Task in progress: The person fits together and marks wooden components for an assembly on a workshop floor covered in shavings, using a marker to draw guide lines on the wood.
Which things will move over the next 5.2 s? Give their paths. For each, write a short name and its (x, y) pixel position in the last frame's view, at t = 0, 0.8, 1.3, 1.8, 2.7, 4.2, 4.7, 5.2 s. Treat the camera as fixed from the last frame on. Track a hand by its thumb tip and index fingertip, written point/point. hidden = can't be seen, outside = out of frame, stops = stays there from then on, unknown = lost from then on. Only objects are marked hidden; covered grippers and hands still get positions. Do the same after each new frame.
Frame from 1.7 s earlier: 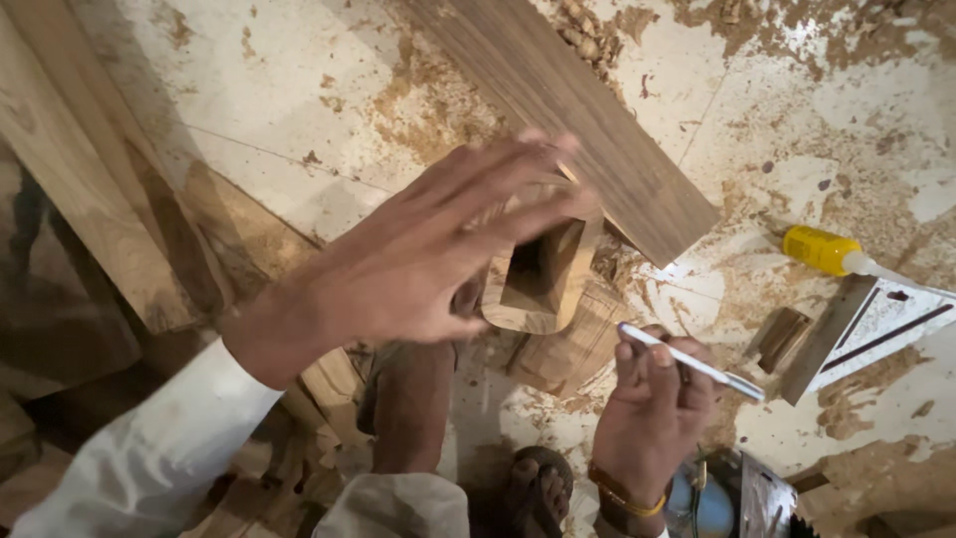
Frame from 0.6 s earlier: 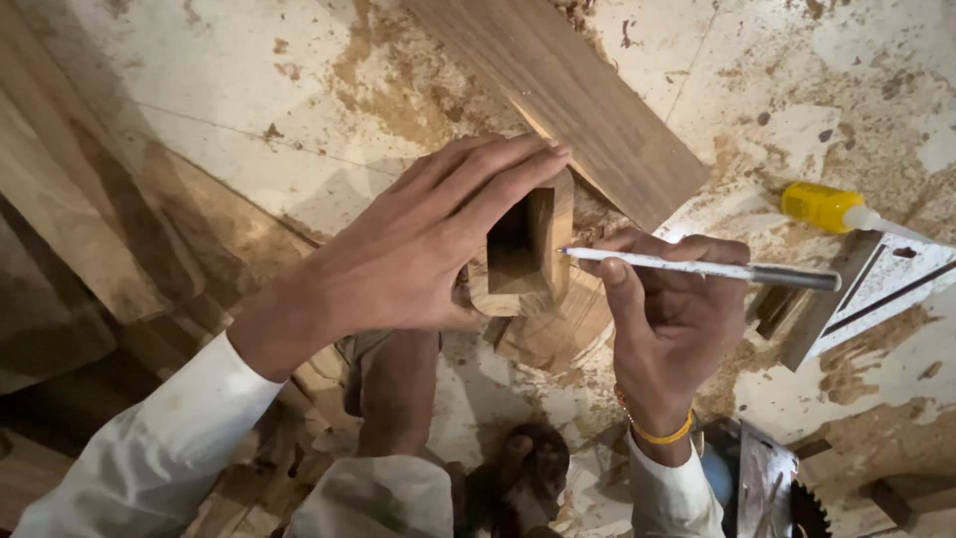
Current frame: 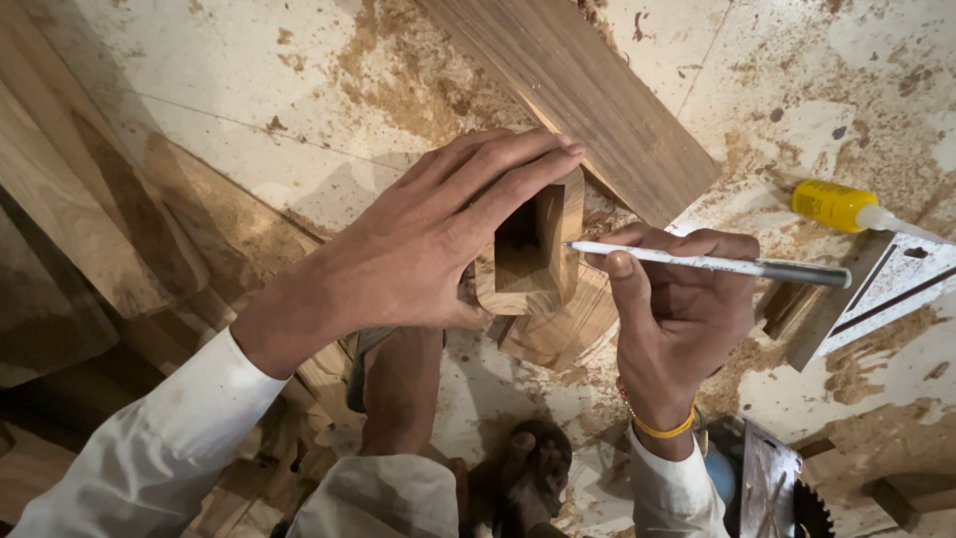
white marker pen: (708, 263) (703, 260) (730, 368) (682, 324) (672, 305) (691, 387) stops
hollow rounded wooden box: (529, 239) (525, 241) (515, 238) (527, 230) (517, 222) (566, 239) stops
left hand: (502, 340)/(567, 155) (459, 242)/(585, 193) (537, 267)/(481, 185) (535, 326)/(537, 157) (526, 312)/(516, 149) (549, 383)/(564, 318) (552, 381)/(576, 318) (554, 379)/(574, 314)
right hand: (624, 248)/(677, 246) (622, 248)/(671, 241) (667, 339)/(706, 339) (610, 292)/(661, 300) (593, 272)/(641, 279) (646, 367)/(675, 373) stops

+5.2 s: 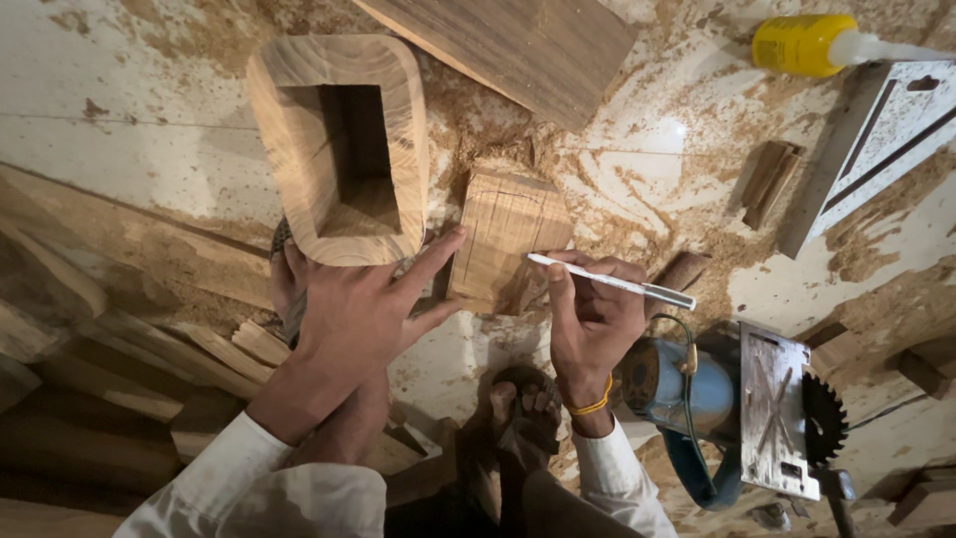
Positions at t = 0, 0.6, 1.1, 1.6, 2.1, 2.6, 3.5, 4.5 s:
white marker pen: (611, 281) (609, 272) (655, 292) (639, 287) (589, 301) (590, 284) (589, 280) (588, 297)
small flat wooden block with guide lines: (508, 239) (508, 239) (502, 267) (513, 239) stops
left hand: (459, 307)/(457, 230) (448, 297)/(458, 219) (469, 238)/(563, 223) (519, 306)/(488, 170) (509, 318)/(502, 179) (481, 310)/(492, 186) (481, 307)/(482, 186) (482, 310)/(480, 187)
right hand: (557, 268)/(588, 265) (556, 264)/(586, 261) (598, 279)/(625, 274) (595, 274)/(619, 275) (553, 284)/(565, 277) (549, 271)/(560, 260) (547, 270)/(558, 257) (549, 280)/(558, 269)

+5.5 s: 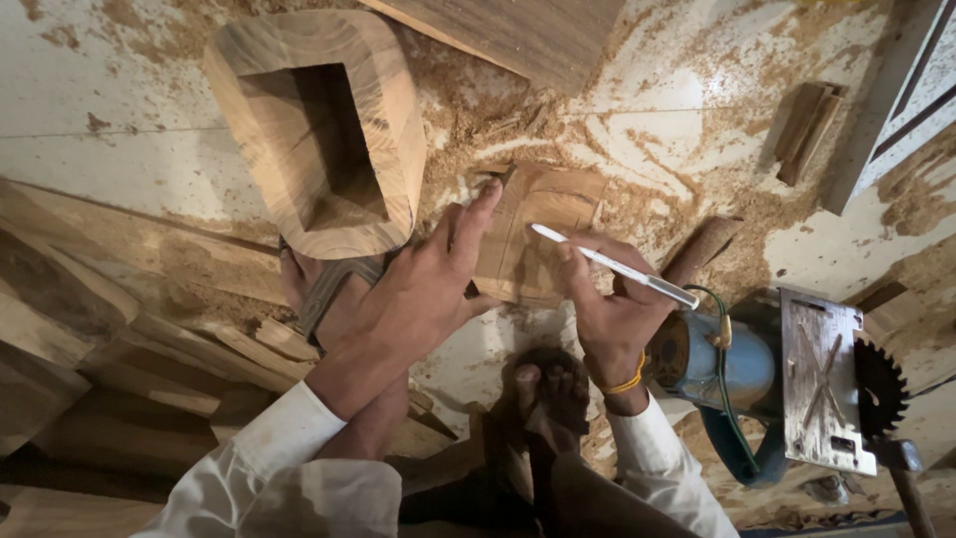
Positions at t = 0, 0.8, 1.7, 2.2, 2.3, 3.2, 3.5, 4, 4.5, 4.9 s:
white marker pen: (614, 265) (599, 299) (593, 317) (592, 316) (593, 311) (596, 297) (618, 250) (623, 255) (619, 259) (612, 275)
right hand: (569, 254)/(579, 242) (559, 285)/(565, 272) (551, 294)/(557, 280) (552, 296)/(562, 282) (552, 296)/(559, 283) (558, 281)/(566, 266) (574, 244)/(582, 232) (580, 245)/(589, 235) (576, 254)/(585, 240) (569, 264)/(579, 252)

